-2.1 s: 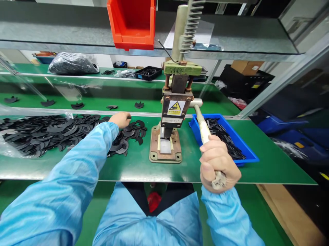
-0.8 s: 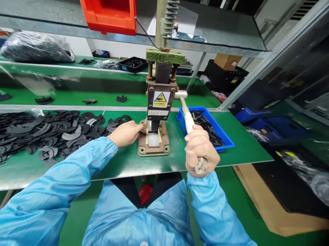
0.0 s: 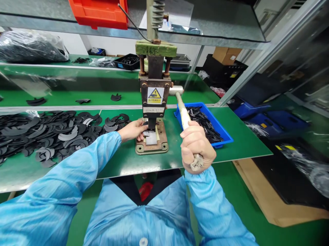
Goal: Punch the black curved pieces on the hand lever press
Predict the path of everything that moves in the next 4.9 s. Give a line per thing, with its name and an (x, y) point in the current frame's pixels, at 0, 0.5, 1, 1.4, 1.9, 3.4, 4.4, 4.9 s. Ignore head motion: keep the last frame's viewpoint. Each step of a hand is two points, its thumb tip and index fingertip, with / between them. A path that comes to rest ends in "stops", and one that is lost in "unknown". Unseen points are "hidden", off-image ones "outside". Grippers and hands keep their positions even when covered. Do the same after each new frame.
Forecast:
tape-wrapped press lever: (186, 120) (185, 120) (184, 119) (185, 120) (183, 118) (183, 120) (201, 110) (229, 65)
black curved piece: (147, 131) (147, 130) (147, 129) (147, 129) (147, 129) (147, 129) (147, 129) (141, 142)
black curved piece: hidden hidden hidden hidden (127, 116) (142, 128) (141, 129) (124, 147)
left hand: (151, 126)/(145, 128) (153, 128)/(149, 129) (119, 121)/(119, 119) (127, 119)/(126, 112) (129, 118)/(127, 116) (148, 128)/(142, 130) (148, 127)/(141, 131) (133, 143)/(127, 148)
right hand: (182, 147)/(186, 154) (183, 146)/(186, 154) (182, 146)/(186, 153) (183, 146)/(186, 153) (182, 146)/(185, 152) (183, 146)/(187, 153) (198, 122)/(205, 110) (145, 150)/(145, 141)

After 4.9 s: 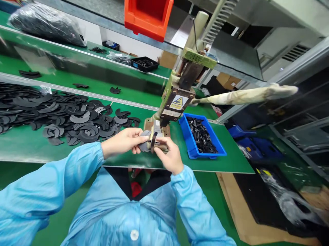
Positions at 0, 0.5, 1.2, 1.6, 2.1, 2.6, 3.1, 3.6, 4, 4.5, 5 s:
black curved piece: (145, 140) (154, 151) (160, 149) (140, 114) (149, 92) (149, 92) (147, 95) (145, 99) (148, 101) stops
thin black plastic strip: hidden hidden hidden hidden hidden hidden hidden hidden (176, 159) (165, 166) (155, 132)
left hand: (152, 138)/(142, 142) (156, 147)/(147, 152) (159, 145)/(154, 145) (145, 113)/(139, 115) (144, 115)/(143, 116) (139, 119)/(139, 118) (151, 99)/(149, 93) (148, 106)/(147, 100) (165, 164)/(170, 152) (162, 169)/(165, 167) (155, 133)/(152, 132)
right hand: (157, 147)/(158, 140) (156, 154)/(155, 152) (160, 154)/(159, 151) (173, 159)/(172, 152) (202, 151)/(199, 148) (197, 144)/(196, 143) (205, 143)/(202, 143) (214, 138)/(212, 137) (185, 156)/(181, 159) (170, 162)/(168, 166) (205, 127)/(205, 122)

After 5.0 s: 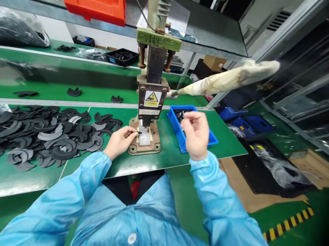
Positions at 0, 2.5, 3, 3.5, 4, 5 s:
tape-wrapped press lever: (225, 81) (172, 121) (179, 124) stops
black curved piece: hidden (115, 131) (139, 130) (140, 128) (142, 130) (142, 130)
left hand: (138, 134)/(137, 133) (131, 127)/(124, 130) (143, 128)/(138, 129) (147, 128)/(143, 128) (113, 117)/(117, 113) (127, 116)/(124, 119)
right hand: (185, 121)/(185, 115) (171, 149)/(173, 149) (177, 151)/(176, 154) stops

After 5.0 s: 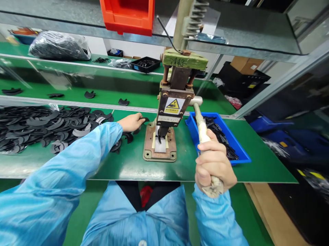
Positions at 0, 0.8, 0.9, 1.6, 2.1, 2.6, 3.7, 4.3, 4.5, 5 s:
tape-wrapped press lever: (204, 135) (202, 135) (203, 134) (272, 90) (276, 90) stops
black curved piece: (159, 137) (159, 137) (159, 137) (157, 138) (151, 159) (149, 163) hidden hidden hidden hidden
black curved piece: (144, 120) (152, 134) (152, 135) (147, 140) (129, 164) (133, 171) (138, 115) (140, 104) stops
left hand: (145, 121)/(142, 124) (157, 136)/(149, 136) (158, 136)/(150, 137) (159, 135)/(155, 137) (152, 154)/(149, 157) (154, 157)/(146, 160) (142, 114)/(139, 117) (148, 134)/(145, 133) (147, 143)/(145, 141) (145, 144)/(143, 141)
right hand: (201, 169)/(198, 171) (200, 169)/(199, 171) (201, 167)/(199, 171) (235, 99)/(271, 55) (152, 158)/(155, 153) (155, 162)/(154, 160) (175, 173)/(171, 165) (210, 152)/(212, 144) (209, 149)/(210, 147) (221, 140)/(220, 138)

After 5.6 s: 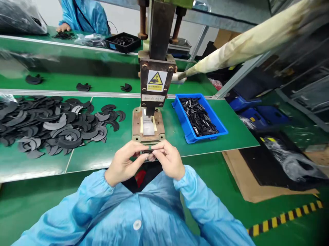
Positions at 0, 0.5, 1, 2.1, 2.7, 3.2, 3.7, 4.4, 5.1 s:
tape-wrapped press lever: (252, 44) (252, 44) (252, 44) (188, 106) (189, 109) (189, 107) stops
thin black plastic strip: (147, 151) (147, 156) (142, 121) hidden hidden hidden hidden hidden hidden
black curved piece: hidden hidden hidden hidden (109, 102) (132, 117) (143, 118) (144, 120) (148, 121)
left hand: (146, 156)/(150, 148) (146, 160)/(150, 153) (138, 125)/(140, 123) (113, 105)/(107, 102) (109, 104)/(108, 102) (134, 120)/(130, 119) (149, 119)/(141, 119) (151, 120)/(147, 119) (112, 110)/(108, 107)
right hand: (154, 151)/(152, 148) (155, 152)/(153, 152) (207, 107)/(208, 96) (184, 134)/(185, 138) stops

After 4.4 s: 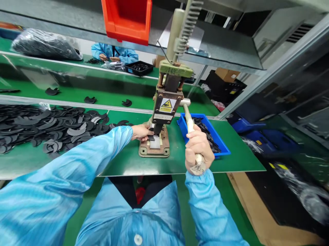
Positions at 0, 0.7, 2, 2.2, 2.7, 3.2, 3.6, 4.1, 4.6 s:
tape-wrapped press lever: (191, 128) (192, 128) (191, 129) (191, 128) (191, 128) (190, 128) (232, 93) stops
black curved piece: (151, 135) (154, 136) (154, 136) (154, 136) (154, 136) (154, 136) (149, 137) (152, 154) (150, 152)
black curved piece: hidden hidden (147, 131) (149, 131) (149, 132) (148, 133) (142, 136) (144, 152) (145, 153)
left hand: (158, 135)/(154, 133) (123, 123)/(120, 119) (152, 132)/(146, 132) (153, 132)/(146, 133) (153, 133)/(145, 134) (154, 133)/(148, 134) (149, 134)/(140, 137) (152, 152)/(140, 153) (147, 149)/(141, 145)
right hand: (187, 148)/(189, 154) (187, 149)/(189, 153) (188, 149)/(189, 154) (188, 149)/(189, 154) (189, 150)/(189, 154) (190, 148)/(190, 151) (186, 122)/(195, 112) (148, 154)/(148, 154) (150, 157)/(149, 157)

